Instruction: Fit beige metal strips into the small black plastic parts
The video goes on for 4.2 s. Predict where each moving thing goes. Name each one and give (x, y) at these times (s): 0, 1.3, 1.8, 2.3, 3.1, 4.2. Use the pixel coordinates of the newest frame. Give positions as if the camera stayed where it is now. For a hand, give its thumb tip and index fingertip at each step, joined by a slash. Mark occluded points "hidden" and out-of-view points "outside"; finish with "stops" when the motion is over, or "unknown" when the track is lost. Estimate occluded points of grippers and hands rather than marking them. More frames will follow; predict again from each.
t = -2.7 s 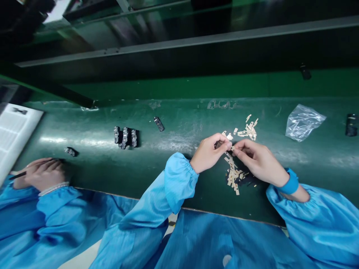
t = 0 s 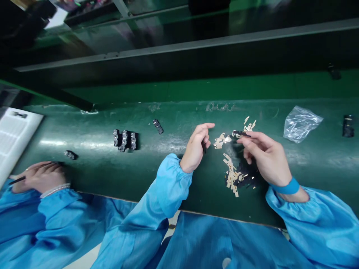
small black plastic part: (240, 134) (236, 143) (236, 144) (237, 144) (237, 144) (230, 143)
left hand: (205, 129)/(216, 126) (229, 147)/(235, 143) (229, 148)/(238, 143) (229, 148)/(236, 143) (230, 149)/(237, 143) (232, 148)/(229, 147)
right hand: (244, 141)/(243, 137) (238, 146)/(242, 146) (236, 148)/(241, 148) (237, 148)/(242, 148) (237, 148)/(242, 149) (247, 146)/(255, 136)

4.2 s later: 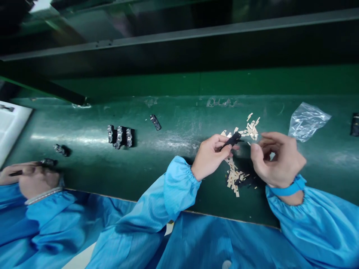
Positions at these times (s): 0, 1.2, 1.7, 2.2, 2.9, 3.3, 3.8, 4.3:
small black plastic part: (232, 140) (233, 145) (236, 146) (236, 146) (237, 148) (235, 149) (236, 145) (239, 148)
beige metal strip: (249, 143) (238, 145) (244, 147) (243, 148) (245, 148) (244, 146) hidden hidden
left hand: (233, 146)/(230, 145) (235, 151)/(230, 149) (237, 153)/(231, 153) (236, 152)/(231, 152) (235, 152)/(232, 153) (233, 153)/(234, 152) (242, 151)/(231, 150) (241, 154)/(231, 153)
right hand: (249, 145)/(258, 134) (240, 149)/(239, 145) (241, 149)/(243, 152) (241, 150)/(244, 151) (241, 150)/(243, 152) (241, 149)/(243, 152) (245, 147)/(245, 150) (243, 148)/(246, 151)

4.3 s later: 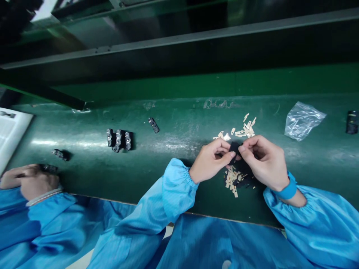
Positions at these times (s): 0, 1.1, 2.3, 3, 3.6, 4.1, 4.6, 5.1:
small black plastic part: (235, 149) (235, 153) (242, 86) (275, 73) stops
small black plastic part: (154, 125) (154, 125) hidden (155, 120) (222, 140) (216, 147) (222, 147) (214, 144)
beige metal strip: hidden hidden hidden hidden (227, 156) (229, 148) (231, 146) (232, 143)
left hand: (238, 155)/(228, 154) (236, 154)/(232, 151) (167, 121)/(159, 115) (156, 122)/(155, 116) (219, 137)/(229, 137) (227, 144)/(227, 145) (228, 147)/(231, 144) (220, 140)/(221, 141)
right hand: (240, 148)/(243, 151) (239, 152)/(242, 150) (248, 114)/(248, 112) (231, 164)/(227, 163) (230, 158)/(235, 157) (229, 152)/(231, 153) (233, 149)/(231, 150) (237, 146)/(235, 149)

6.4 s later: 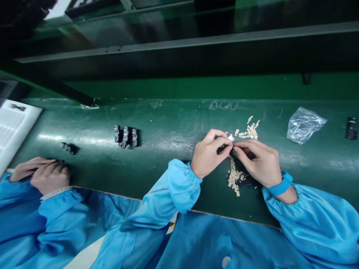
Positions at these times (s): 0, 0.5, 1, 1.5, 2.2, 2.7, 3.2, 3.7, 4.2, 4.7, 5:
small black plastic part: (223, 149) (222, 150) (224, 150) (218, 141) (218, 137) (227, 138) (237, 141) stops
left hand: (230, 147)/(231, 146) (230, 147)/(231, 146) (230, 147)/(231, 147) (227, 145)/(228, 142) (222, 142)/(226, 128) (228, 142)/(233, 134) (232, 143)/(224, 141) (231, 148)/(238, 139) stops
right hand: (238, 149)/(234, 149) (249, 142)/(245, 144) (237, 149)/(233, 149) (259, 133)/(260, 135) (242, 142)/(245, 144) (242, 143)/(246, 145) (238, 146)/(244, 147) (236, 148)/(240, 149) stops

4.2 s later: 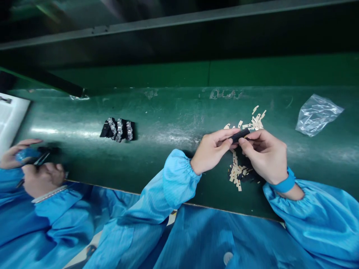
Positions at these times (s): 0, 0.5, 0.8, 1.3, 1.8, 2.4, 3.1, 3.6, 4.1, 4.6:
small black plastic part: (240, 134) (240, 135) (239, 135) (236, 132) (236, 137) (239, 141) (240, 142) (237, 137) (239, 140) (237, 144)
left hand: (234, 141)/(242, 131) (235, 140)/(242, 132) (235, 141)/(243, 132) (232, 135)/(237, 128) (236, 145)/(237, 138) (238, 150)/(237, 145) (235, 146)/(244, 137) (236, 144)/(239, 133) (237, 146)/(241, 135) (241, 149)/(240, 136)
right hand: (240, 140)/(244, 142) (240, 140)/(244, 142) (240, 142)/(243, 143) (258, 135)/(259, 136) (242, 143)/(243, 136) (246, 144)/(247, 149) (245, 141)/(249, 146) (246, 138)/(248, 141) (245, 138)/(249, 142) (261, 130)/(258, 135)

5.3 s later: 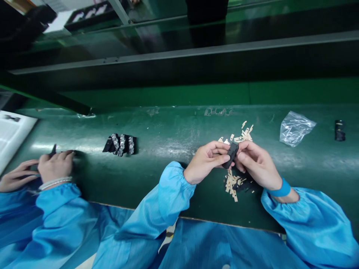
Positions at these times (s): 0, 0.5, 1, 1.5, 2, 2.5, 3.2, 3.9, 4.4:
small black plastic part: (231, 155) (229, 156) hidden hidden hidden hidden (310, 85) stops
small black plastic part: (131, 146) (131, 146) (131, 146) (140, 145) (134, 143) (129, 138) (154, 142) (190, 141) (192, 145)
small black plastic part: (122, 145) (122, 145) (122, 145) (122, 145) (123, 142) (122, 139) (149, 146) (199, 150) (199, 150)
left hand: (233, 158)/(230, 149) (231, 162)/(228, 153) (135, 149)/(131, 143) (142, 148)/(139, 144) (136, 147)/(133, 146) (133, 143)/(129, 142) (152, 148)/(150, 144) (195, 141)/(188, 154) (191, 148)/(191, 143)
right hand: (237, 154)/(238, 155) (228, 161)/(234, 159) (248, 144)/(243, 139) (255, 140)/(252, 137) (255, 140)/(250, 138) (257, 140)/(250, 139) (253, 140)/(249, 138) (247, 143)/(242, 141) (247, 142)/(242, 141)

